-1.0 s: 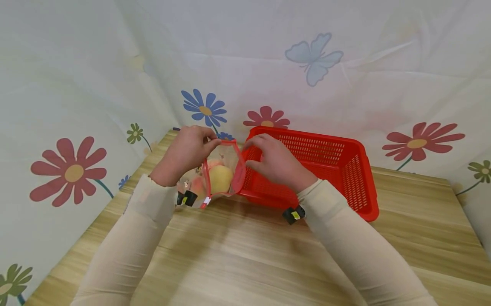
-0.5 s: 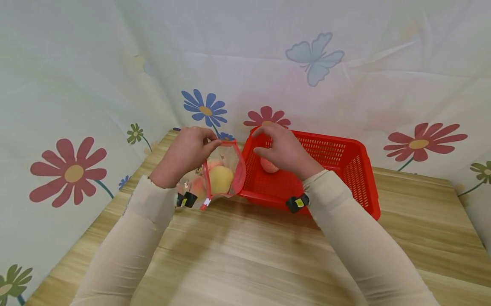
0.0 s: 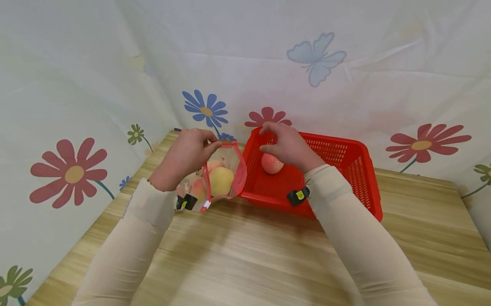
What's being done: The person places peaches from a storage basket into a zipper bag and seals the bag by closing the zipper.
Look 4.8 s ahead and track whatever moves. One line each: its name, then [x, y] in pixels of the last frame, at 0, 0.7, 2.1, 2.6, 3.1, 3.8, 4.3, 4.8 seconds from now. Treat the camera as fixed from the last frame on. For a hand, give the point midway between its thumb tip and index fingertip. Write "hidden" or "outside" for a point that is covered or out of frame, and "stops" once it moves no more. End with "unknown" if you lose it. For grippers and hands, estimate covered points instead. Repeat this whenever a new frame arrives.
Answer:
right hand: [255, 142] [262, 144] [263, 154] [261, 157] stops

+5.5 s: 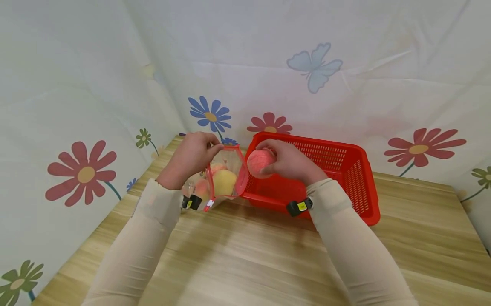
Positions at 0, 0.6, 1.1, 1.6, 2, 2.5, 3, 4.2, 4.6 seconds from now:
pink-red peach: [261, 163] [244, 170] [229, 174] [216, 180] hidden hidden hidden hidden hidden
clear cartoon-printed bag with red zipper: [216, 178] [214, 178] [212, 178] [211, 179] [212, 180] [212, 181] [213, 181] [206, 180] [206, 174]
left hand: [219, 150] [219, 150] [219, 150] [218, 150] [217, 151] [217, 152] [218, 153] [203, 217] [185, 200]
right hand: [254, 162] [237, 168] [223, 172] [216, 170] [220, 168] [233, 153] [230, 152] [231, 151] [230, 144]

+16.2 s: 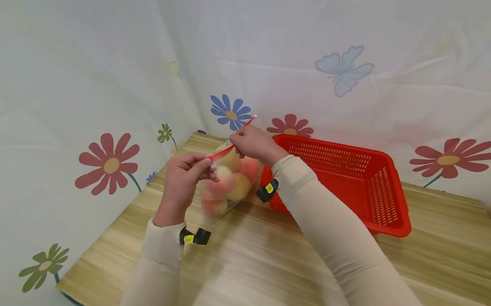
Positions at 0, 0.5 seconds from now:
left hand: [208, 159] [212, 141]

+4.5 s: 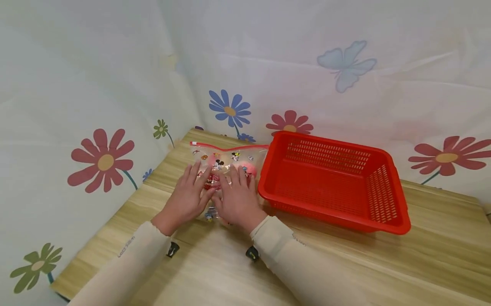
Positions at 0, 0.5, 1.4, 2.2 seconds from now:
left hand: [210, 176] [216, 172] [215, 167] [241, 149]
right hand: [212, 183] [217, 175] [215, 173] [249, 154]

